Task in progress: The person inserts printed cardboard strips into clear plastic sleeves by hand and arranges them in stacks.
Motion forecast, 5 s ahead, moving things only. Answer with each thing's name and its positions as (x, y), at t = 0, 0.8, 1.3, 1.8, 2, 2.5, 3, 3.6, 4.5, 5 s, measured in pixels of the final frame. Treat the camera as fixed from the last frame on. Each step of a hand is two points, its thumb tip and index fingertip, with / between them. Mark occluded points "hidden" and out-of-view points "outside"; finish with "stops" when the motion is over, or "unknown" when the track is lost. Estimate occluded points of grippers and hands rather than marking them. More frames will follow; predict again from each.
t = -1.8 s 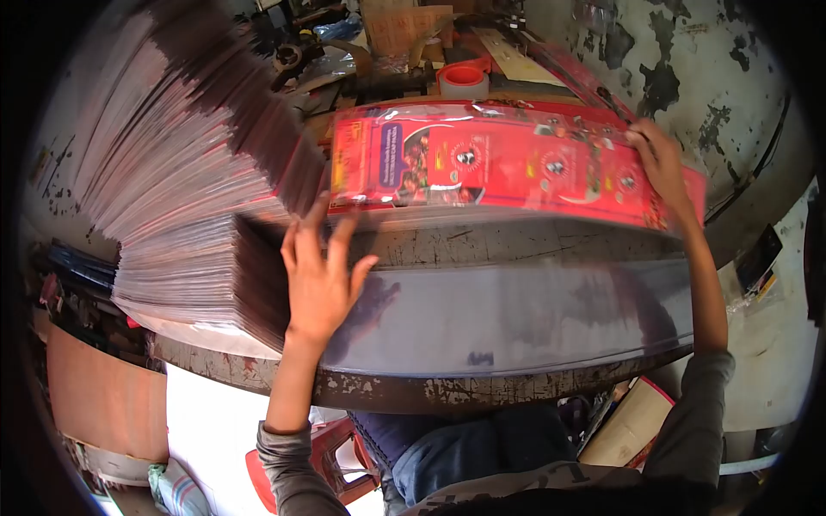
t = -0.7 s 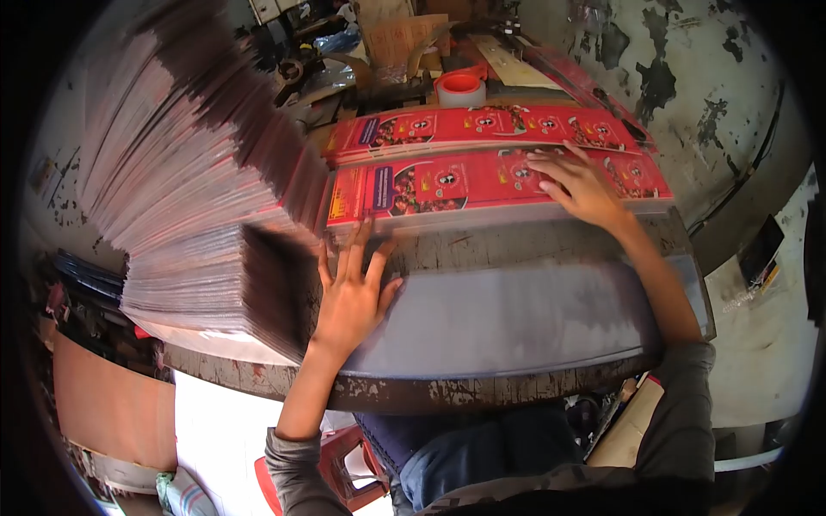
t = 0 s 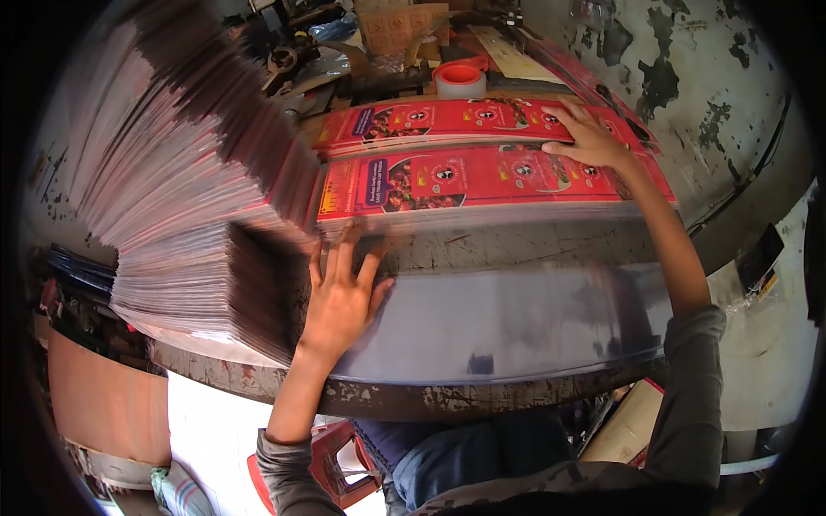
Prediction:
red printed cardboard strip: (471, 120) (481, 99) (591, 35) (569, 67) (584, 63) (449, 77) (508, 113) (517, 239) (530, 213) (531, 229)
clear plastic sleeve: (510, 322) (510, 322) (510, 322) (510, 322) (510, 322) (497, 324) (490, 324) (503, 322) (496, 305) (494, 315)
left hand: (387, 282)/(381, 245) (391, 293)/(386, 271) (401, 314)/(384, 278) (384, 302)/(390, 295) (384, 303)/(396, 296) (378, 305)/(391, 297) (367, 288)/(370, 287) (351, 268)/(347, 274) (342, 252)/(338, 253) (333, 246)/(320, 227)
right hand: (544, 149)/(548, 107) (558, 139)/(552, 87) (631, 122)/(668, 73) (614, 78)/(598, 65) (627, 35)/(607, 27) (490, 44)/(470, 40) (580, 142)/(564, 126) (644, 235)/(660, 230) (650, 226)/(658, 222) (647, 235)/(657, 231)

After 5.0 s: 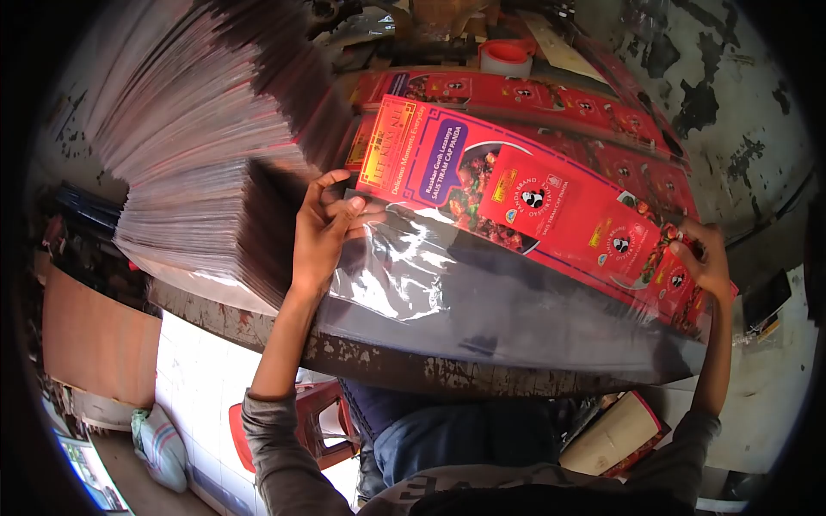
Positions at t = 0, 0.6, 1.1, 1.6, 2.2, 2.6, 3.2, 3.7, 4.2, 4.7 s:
red printed cardboard strip: (561, 213) (558, 216) (556, 210) (554, 208) (544, 247) (529, 253) (521, 255) (519, 276) (524, 256) (540, 250)
clear plastic sleeve: (510, 294) (511, 297) (507, 290) (504, 286) (524, 272) (524, 263) (518, 271) (516, 292) (520, 273) (532, 265)
left hand: (358, 195)/(346, 175) (357, 191)/(355, 183) (353, 190)/(360, 186) (351, 191)/(363, 192) (354, 194)/(363, 190) (436, 296)/(436, 213) (431, 312)/(438, 221) (435, 291)/(435, 232) (424, 296)/(422, 218) (420, 295)/(422, 211)
right hand: (672, 245)/(682, 243) (672, 247)/(680, 244) (672, 246)/(681, 242) (676, 245)/(682, 238) (651, 249)/(661, 242) (600, 282)/(605, 220) (574, 304)/(595, 217) (579, 296)/(594, 235) (591, 295)/(604, 223) (584, 296)/(604, 221)

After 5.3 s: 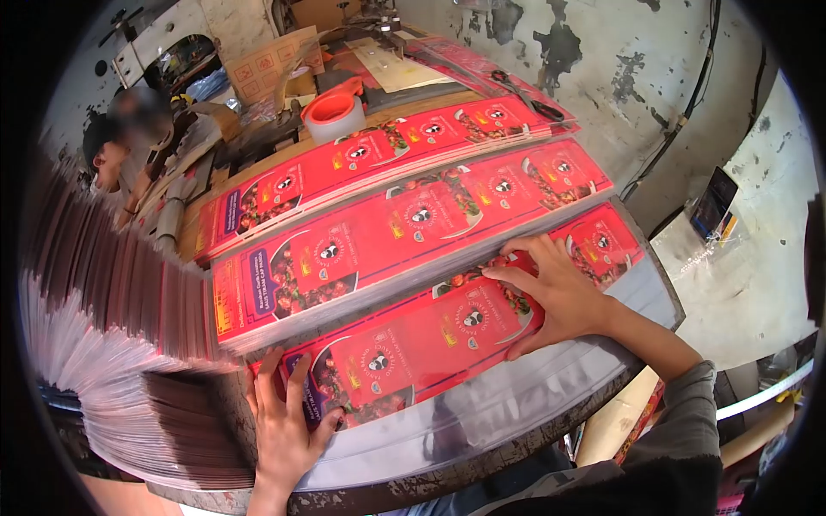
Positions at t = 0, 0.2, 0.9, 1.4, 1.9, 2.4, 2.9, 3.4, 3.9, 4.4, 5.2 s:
red printed cardboard strip: (445, 335) (445, 337) (446, 350) (443, 360) (419, 358) (424, 370) (425, 373) (427, 362) (399, 240) (387, 240) (389, 242)
clear plastic sleeve: (445, 341) (445, 342) (447, 355) (444, 363) (420, 361) (424, 372) (426, 375) (427, 362) (399, 240) (387, 240) (389, 242)
left hand: (343, 414)/(301, 360) (339, 411)/(298, 360) (345, 413)/(294, 359) (320, 397)/(300, 377) (278, 381)/(272, 380) (277, 380)/(268, 380) (275, 377)/(270, 375) (246, 381)/(243, 389) (349, 342)/(316, 280) (337, 309)/(289, 266) (334, 312)/(292, 282)
right hand: (513, 355)/(491, 273) (512, 350)/(498, 272) (509, 342)/(500, 269) (517, 344)/(506, 284) (542, 306)/(537, 246) (540, 292)/(553, 260) (526, 291)/(537, 279) (556, 237)/(561, 230) (451, 207)/(451, 182) (406, 261)/(411, 209) (361, 152)/(372, 122)

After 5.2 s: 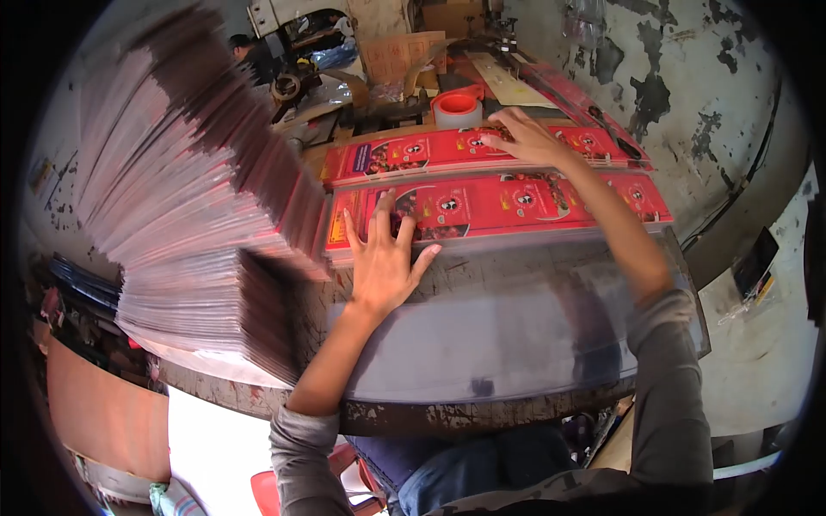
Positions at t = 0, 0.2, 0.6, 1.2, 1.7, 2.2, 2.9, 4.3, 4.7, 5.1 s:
red printed cardboard strip: (465, 146) (466, 145) (465, 138) (542, 176) (534, 352) (530, 341) (569, 305) (579, 120) (372, 106) (461, 138)
left hand: (437, 248)/(410, 217) (432, 247)/(409, 214) (432, 248)/(411, 215) (356, 213)/(299, 185) (356, 361)/(312, 327) (369, 365)/(346, 347) (361, 349)/(348, 320) (390, 327)/(401, 329) (395, 333)/(401, 335) (379, 314)/(376, 315)
right hand: (483, 141)/(492, 123) (484, 143)/(503, 120) (487, 134)/(510, 105) (608, 160)/(640, 155) (599, 300)/(626, 293) (595, 290)/(614, 271) (630, 292)/(655, 259) (567, 28)/(560, 50) (380, 30)/(388, 46) (464, 78)/(486, 90)

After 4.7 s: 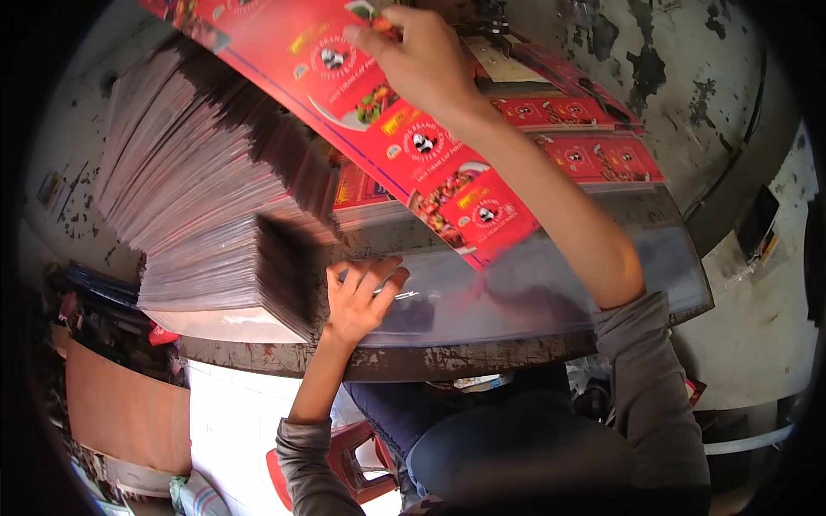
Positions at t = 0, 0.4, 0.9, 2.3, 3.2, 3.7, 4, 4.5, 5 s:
red printed cardboard strip: (355, 77) (424, 93) (514, 194) (515, 193) (507, 203) (505, 199) (508, 195) (512, 205) (524, 231)
clear plastic sleeve: (503, 297) (501, 290) (510, 269) (472, 249) (468, 261) (462, 263) (465, 259) (472, 251) (509, 234)
left hand: (393, 278)/(398, 278) (378, 260)/(375, 260) (378, 219)/(370, 220) (370, 210)/(371, 208) (368, 212)/(378, 218) stops
right hand: (356, 23)/(366, 34) (423, 49)/(447, 58) (574, 190)/(590, 182) (573, 197)/(590, 184) (531, 187)/(565, 189) (495, 185)/(512, 163) (505, 180)/(510, 147) (508, 191)/(508, 153) (503, 221)/(497, 185)

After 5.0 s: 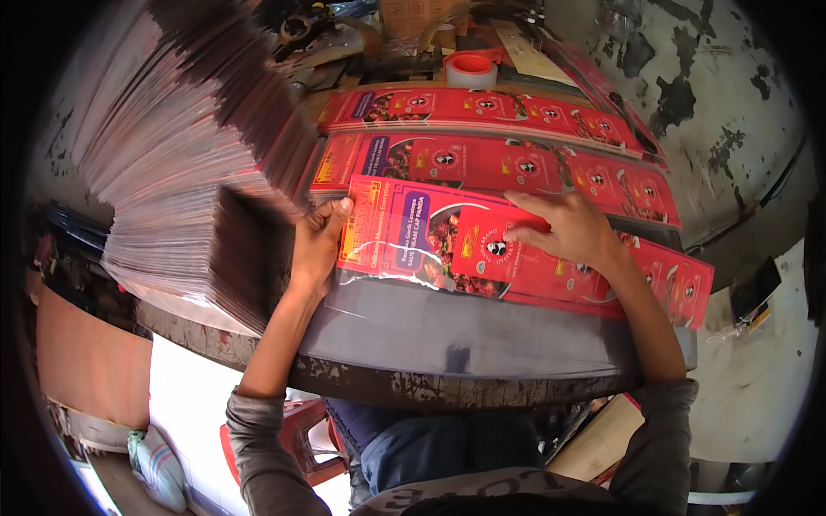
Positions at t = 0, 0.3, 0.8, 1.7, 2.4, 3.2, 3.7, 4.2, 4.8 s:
red printed cardboard strip: (529, 258) (522, 260) (524, 280) (511, 286) (505, 287) (505, 284) (501, 286) (499, 294) (515, 296)
clear plastic sleeve: (516, 268) (514, 267) (523, 285) (511, 289) (505, 291) (505, 287) (501, 289) (499, 295) (515, 296)
left hand: (348, 199)/(362, 208) (350, 209)/(351, 202) (426, 327)/(428, 252) (413, 302)/(406, 231) (405, 276)/(394, 245) (409, 286)/(401, 242) (382, 261)/(369, 249) (371, 242)/(361, 240) (365, 246)/(341, 249)
right hand: (507, 241)/(509, 196) (512, 232)/(513, 188) (604, 314)/(621, 251) (592, 282)/(616, 245) (554, 289)/(570, 251) (541, 293)/(565, 239) (570, 256)/(584, 243) (582, 243)/(589, 241) (599, 236)/(609, 236)

